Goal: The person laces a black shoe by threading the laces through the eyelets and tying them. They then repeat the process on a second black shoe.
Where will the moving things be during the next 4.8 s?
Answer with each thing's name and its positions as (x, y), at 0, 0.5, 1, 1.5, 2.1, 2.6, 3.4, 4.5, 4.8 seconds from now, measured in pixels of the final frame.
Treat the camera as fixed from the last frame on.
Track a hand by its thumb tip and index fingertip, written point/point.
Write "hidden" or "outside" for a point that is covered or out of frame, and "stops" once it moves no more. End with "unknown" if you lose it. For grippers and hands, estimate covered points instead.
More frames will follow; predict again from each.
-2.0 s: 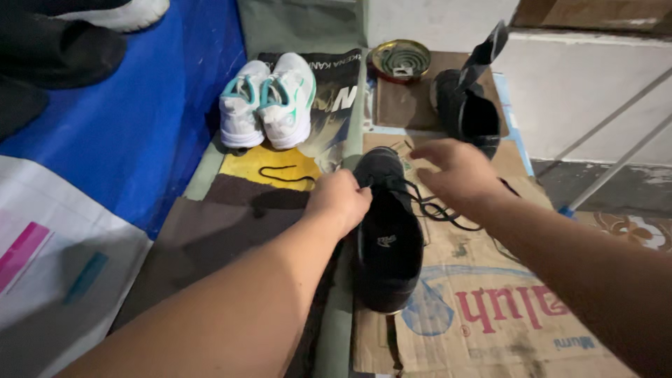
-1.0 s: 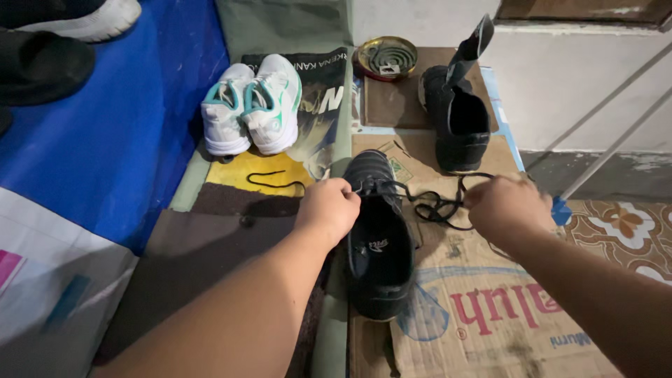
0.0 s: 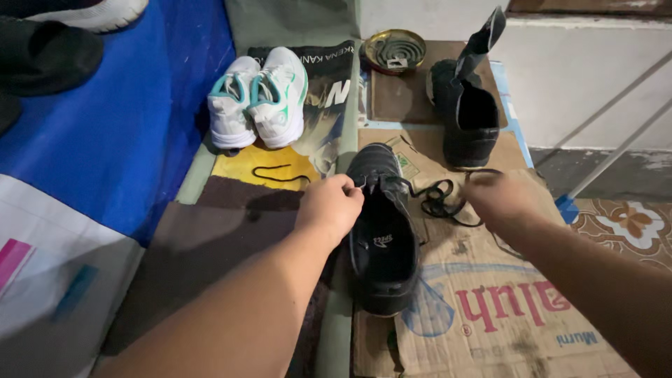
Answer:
black shoelace: (393, 186) (385, 188) (376, 184) (371, 181) (372, 189) stops
left hand: (359, 192)/(353, 194) (377, 196)/(360, 185) (368, 187)/(357, 185) (358, 185)/(354, 183) (357, 185)/(355, 183) (356, 188)/(354, 189) (365, 191)/(359, 191) stops
right hand: (461, 193)/(464, 190) (389, 185)/(389, 174) (392, 193)/(381, 184) (388, 164)/(384, 156) (376, 197)/(381, 181) (387, 193)/(383, 190) (380, 198)/(384, 182) (394, 186)/(396, 174) (385, 192)/(381, 188)

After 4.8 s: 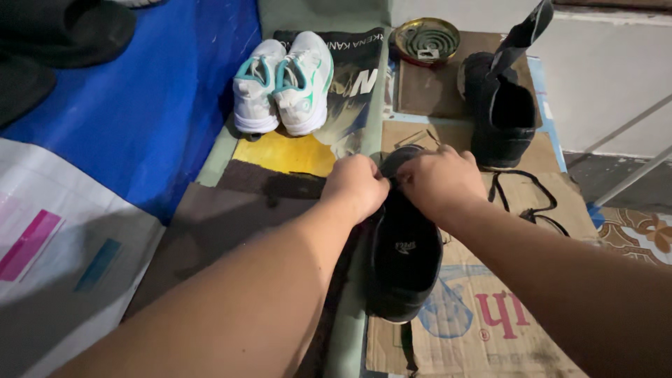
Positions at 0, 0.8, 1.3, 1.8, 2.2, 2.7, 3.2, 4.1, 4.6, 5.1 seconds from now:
black shoe: (405, 237) (409, 257) (412, 258) (412, 258) (414, 256) stops
black shoelace: (394, 183) (417, 202) (416, 202) (424, 202) (422, 198) (420, 198) (416, 202) (421, 196) (426, 202) (421, 197)
left hand: (385, 184)/(377, 181) (408, 197)/(399, 192) (409, 196)/(405, 196) (416, 205)/(400, 194) (407, 197)/(407, 190) (405, 188)/(404, 190) (404, 192)/(403, 195) (413, 197)/(408, 193) (414, 201)/(409, 198) (412, 193)/(410, 190)
right hand: (406, 188)/(403, 183) (426, 204)/(425, 199) (426, 204)/(424, 202) (434, 208)/(434, 204) (426, 215)/(435, 205) (427, 216)/(435, 199) (416, 213)/(432, 209) (431, 211)/(435, 200) (436, 210)/(443, 208) (426, 203)/(429, 201)

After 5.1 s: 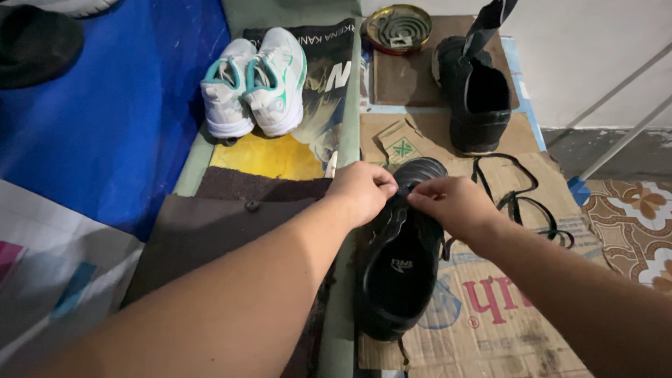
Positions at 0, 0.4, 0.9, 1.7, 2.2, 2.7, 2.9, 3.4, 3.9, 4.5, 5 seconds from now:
black shoe: (401, 251) (399, 257) (401, 269) (399, 264) (401, 245) (404, 257) (398, 261) (392, 272) (400, 266) (398, 277) (422, 283)
black shoelace: (404, 193) (403, 198) (412, 199) (410, 196) (410, 200) (403, 199) (393, 198) (374, 193) (372, 187) (313, 175) (325, 187)
left hand: (395, 190)/(393, 187) (396, 192)/(395, 191) (413, 213)/(393, 191) (407, 211)/(409, 189) (406, 206)/(405, 194) (398, 197)/(387, 189) (385, 197)/(382, 196) (375, 173)/(376, 187) (343, 160)/(349, 167) (181, 121)/(165, 139) (154, 136)/(137, 147)
right hand: (410, 199)/(413, 196) (412, 209)/(414, 203) (421, 208)/(418, 202) (411, 205)/(410, 200) (415, 208)/(411, 206) (409, 209)/(411, 202) (403, 223)/(409, 196) (404, 203)/(410, 198) (402, 215)/(419, 204) (404, 216)/(427, 205) (442, 208)/(441, 201)

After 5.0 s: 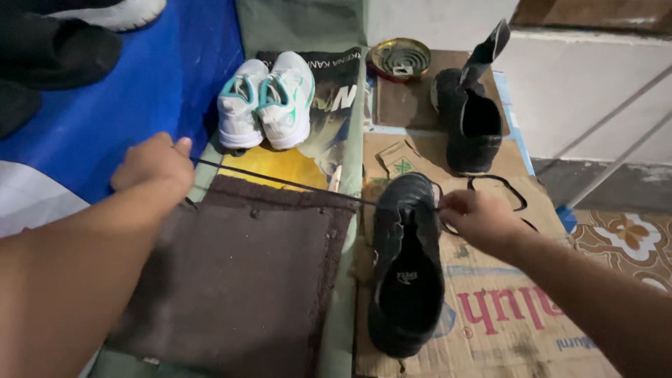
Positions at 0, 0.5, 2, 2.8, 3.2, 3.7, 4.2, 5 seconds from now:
black shoelace: (336, 194) (345, 200) (387, 196) (412, 120) (437, 105) (454, 97) (425, 133) (369, 180)
left hand: (185, 140)/(168, 149) (145, 157)/(134, 169) (283, 11)/(310, 24) outside unknown
right hand: (443, 218)/(442, 213) (468, 208)/(472, 206) outside unknown

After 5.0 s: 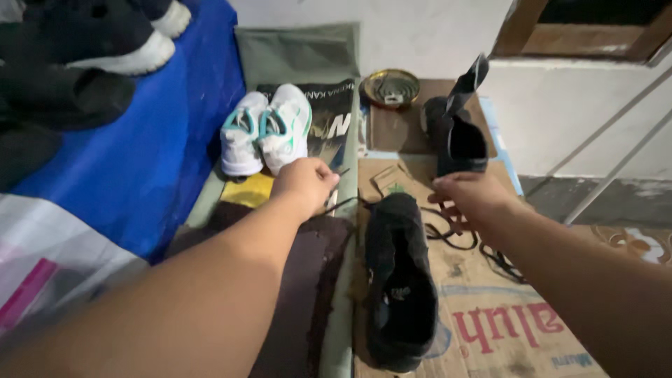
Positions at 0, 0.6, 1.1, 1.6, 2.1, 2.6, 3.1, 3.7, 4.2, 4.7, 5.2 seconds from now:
black shoe: (400, 281) (393, 275) (301, 206) (201, 214) (179, 244) stops
black shoelace: (357, 200) (350, 196) (284, 153) (217, 225) (221, 217) stops
black shoe: (457, 136) (457, 136) (457, 136) (457, 136) (457, 136) (462, 133) (458, 170) (366, 211) (394, 238) (402, 249) (402, 242)
black shoelace: (496, 255) (496, 255) (496, 255) (496, 255) (466, 206) (515, 192) (496, 206) (470, 225) (516, 189) (462, 164) (462, 164)
left hand: (342, 179)/(333, 180) (399, 250)/(368, 229) (276, 192)/(254, 162) (183, 211)/(174, 204) (403, 203)/(409, 199) (460, 174)/(477, 148) (458, 171)/(455, 169) (344, 194)/(334, 181) (375, 227)/(363, 210) (393, 231)/(368, 209) (363, 232)/(384, 188)
right hand: (435, 185)/(433, 189) (404, 243)/(418, 227) (302, 179)/(311, 173) (349, 223)/(349, 218) (476, 245)/(479, 220) (564, 187)/(588, 179) (472, 175)/(469, 191) (457, 263)/(459, 232) (522, 164)/(527, 176) (433, 223)/(439, 205) (436, 242)/(430, 189)

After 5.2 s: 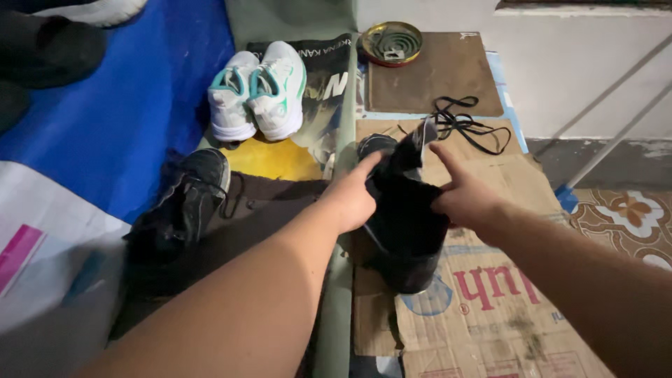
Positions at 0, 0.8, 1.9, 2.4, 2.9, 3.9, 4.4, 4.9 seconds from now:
left hand: (361, 200)/(383, 153) (392, 218)/(387, 195) (380, 215)/(389, 191) (383, 218)/(385, 209) (386, 203)/(406, 177) (402, 212)/(409, 196) (402, 194)/(411, 191) (388, 146)/(383, 150)
right hand: (437, 209)/(432, 153) (420, 224)/(410, 197) (423, 208)/(429, 194) (417, 221)/(426, 197) (425, 198)/(414, 189) (429, 183)/(433, 176) (415, 182)/(425, 158) (457, 139)/(454, 141)

